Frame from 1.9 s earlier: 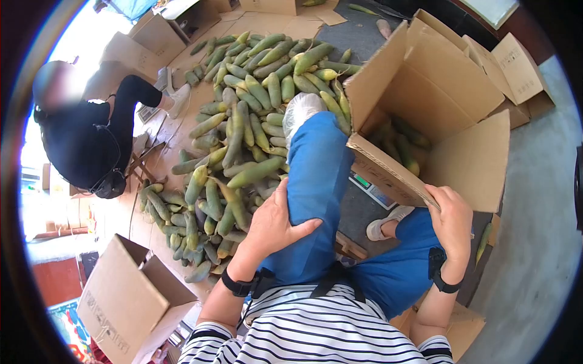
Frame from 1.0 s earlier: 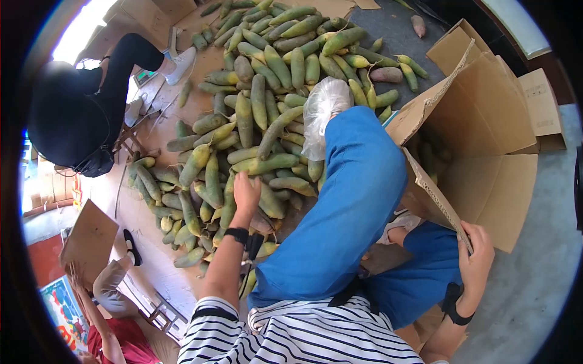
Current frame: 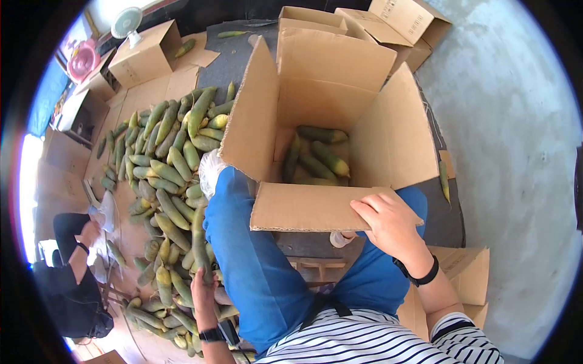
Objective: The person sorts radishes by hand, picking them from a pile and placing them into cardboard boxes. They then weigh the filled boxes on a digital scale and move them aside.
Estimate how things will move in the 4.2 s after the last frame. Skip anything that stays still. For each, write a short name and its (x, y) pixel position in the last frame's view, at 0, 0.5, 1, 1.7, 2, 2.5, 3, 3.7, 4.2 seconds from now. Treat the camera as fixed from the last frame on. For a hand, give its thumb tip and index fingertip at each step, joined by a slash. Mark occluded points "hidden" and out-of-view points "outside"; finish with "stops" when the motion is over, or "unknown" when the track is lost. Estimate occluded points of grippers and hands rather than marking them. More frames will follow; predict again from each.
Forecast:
long curved green radish: (200, 241) (278, 112) (334, 158) hidden hidden hidden hidden hidden hidden
tapered green radish: (202, 293) (202, 293) (202, 293) (202, 293) (193, 284) (187, 288) (156, 280) hidden hidden
open cardboard box of radishes: (326, 136) (339, 144) (333, 144) (299, 151) (297, 153) (299, 147) (315, 149) (310, 160) (300, 152)
left hand: (197, 268)/(206, 268) (259, 199)/(219, 164) (256, 285)/(217, 259) (230, 296)/(223, 293) (242, 285)/(238, 277) (230, 281)/(226, 271) (173, 315)/(124, 289) (226, 306)/(219, 307) (200, 296)/(193, 303)
right hand: (367, 227)/(356, 204) (367, 222)/(364, 214) (367, 223)/(360, 208) (367, 220)/(352, 206) (367, 215)/(352, 201) (367, 219)/(352, 203) (366, 225)/(354, 209) (370, 224)/(356, 209) (372, 221)/(355, 206)

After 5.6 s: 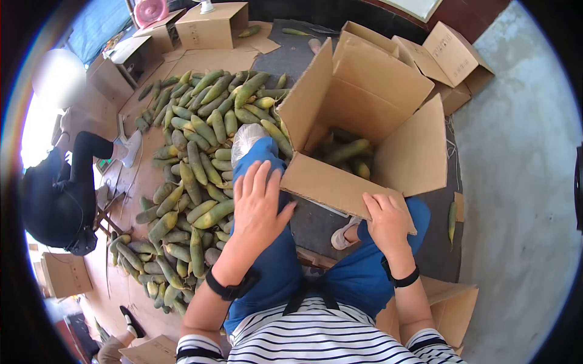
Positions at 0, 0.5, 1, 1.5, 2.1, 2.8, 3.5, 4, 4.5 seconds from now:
green radish with yellowish tip: (197, 252) (197, 252) (197, 252) (197, 252) (197, 252) (200, 246) (339, 112) (332, 129) (332, 129)
open cardboard box of radishes: (362, 132) (362, 137) (351, 135) (351, 139) (340, 138) (338, 128) (363, 137) (364, 131) (348, 133)
left hand: (286, 204)/(278, 167) (284, 212)/(278, 174) (285, 213)/(276, 176) (286, 214)/(276, 175) (207, 217)/(198, 212) (203, 247)/(205, 256) (307, 146)/(288, 120) (291, 204)/(285, 170) (290, 204)/(284, 173)

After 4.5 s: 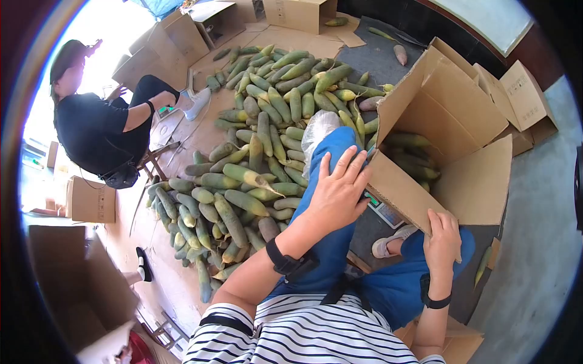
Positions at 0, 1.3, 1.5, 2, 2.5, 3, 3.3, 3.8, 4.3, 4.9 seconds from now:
green and yellow radish with long root: (246, 176) (244, 175) (248, 169) (265, 216) (271, 220) (278, 221) (287, 232) (258, 170) (431, 154) (426, 154)
open cardboard box of radishes: (432, 148) (422, 140) (420, 139) (422, 146) (419, 144) (421, 146) (422, 147) (445, 153) (460, 158) (459, 161)
left hand: (365, 200)/(369, 168) (279, 197)/(277, 197) (272, 174)/(271, 178) (216, 222)/(225, 222) (228, 227)/(233, 230) (262, 223)/(260, 210) (281, 244)/(273, 249) (255, 211)/(239, 191) (452, 163)/(439, 139) (444, 157)/(451, 141)

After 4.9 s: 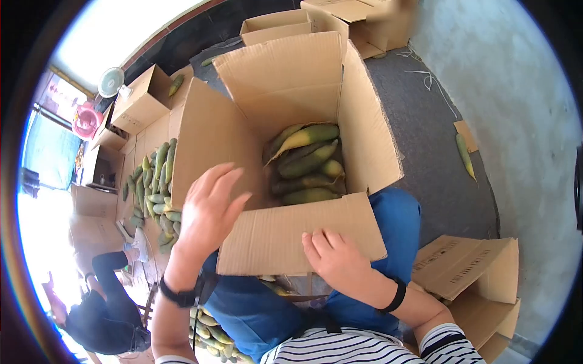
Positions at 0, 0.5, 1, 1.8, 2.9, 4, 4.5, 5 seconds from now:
thick grey-green radish: (226, 311) (226, 311) (226, 311) (218, 314) (288, 193) stops
open cardboard box of radishes: (291, 155) (283, 162) (276, 154) (273, 152) (289, 159) (281, 153) stops
left hand: (244, 197)/(236, 172) (230, 323)/(236, 312) (244, 322)/(237, 326) (212, 315)/(218, 311) (247, 204)/(239, 182) (215, 265)/(208, 256) stops
right hand: (319, 254)/(310, 235) (322, 252)/(297, 237) (318, 247)/(294, 235) (319, 249)/(294, 236) (321, 253)/(308, 235) (392, 223)/(400, 201) stops

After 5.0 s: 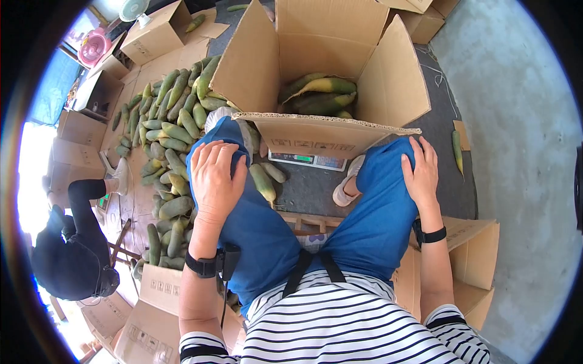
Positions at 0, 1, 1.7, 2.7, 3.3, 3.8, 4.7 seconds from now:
left hand: (240, 157)/(235, 146) (241, 157)/(235, 146) (234, 159)/(228, 150) (94, 245)/(104, 216) (226, 188)/(197, 163) (242, 184)/(214, 153) (227, 152)/(202, 136)
right hand: (405, 157)/(413, 139) outside (305, 233)/(306, 240) (138, 201)/(146, 186) (336, 126)/(333, 138) (431, 88)/(427, 92) (413, 89)/(414, 90)

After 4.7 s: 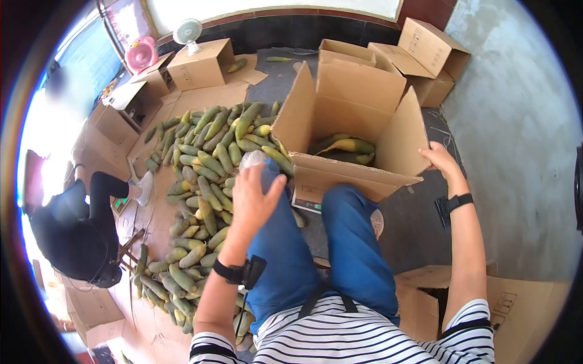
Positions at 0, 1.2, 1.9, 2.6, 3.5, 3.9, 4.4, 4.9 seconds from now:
open cardboard box of radishes: (351, 136) (343, 142) (345, 140) (341, 141) (339, 145) (339, 146) (336, 154) (331, 155)
empty cardboard box: (515, 314) (511, 255) (537, 241) (448, 150) (444, 149) (440, 151) (444, 153) (446, 145)
left hand: (282, 180)/(263, 165) (294, 100)/(281, 103) (282, 106)/(274, 105) (285, 105)/(282, 109) (287, 104)/(283, 109) (287, 104)/(284, 109) (285, 106)/(282, 108) (289, 105)/(288, 108)
right hand: (419, 149)/(420, 150) (491, 225)/(506, 220) unknown

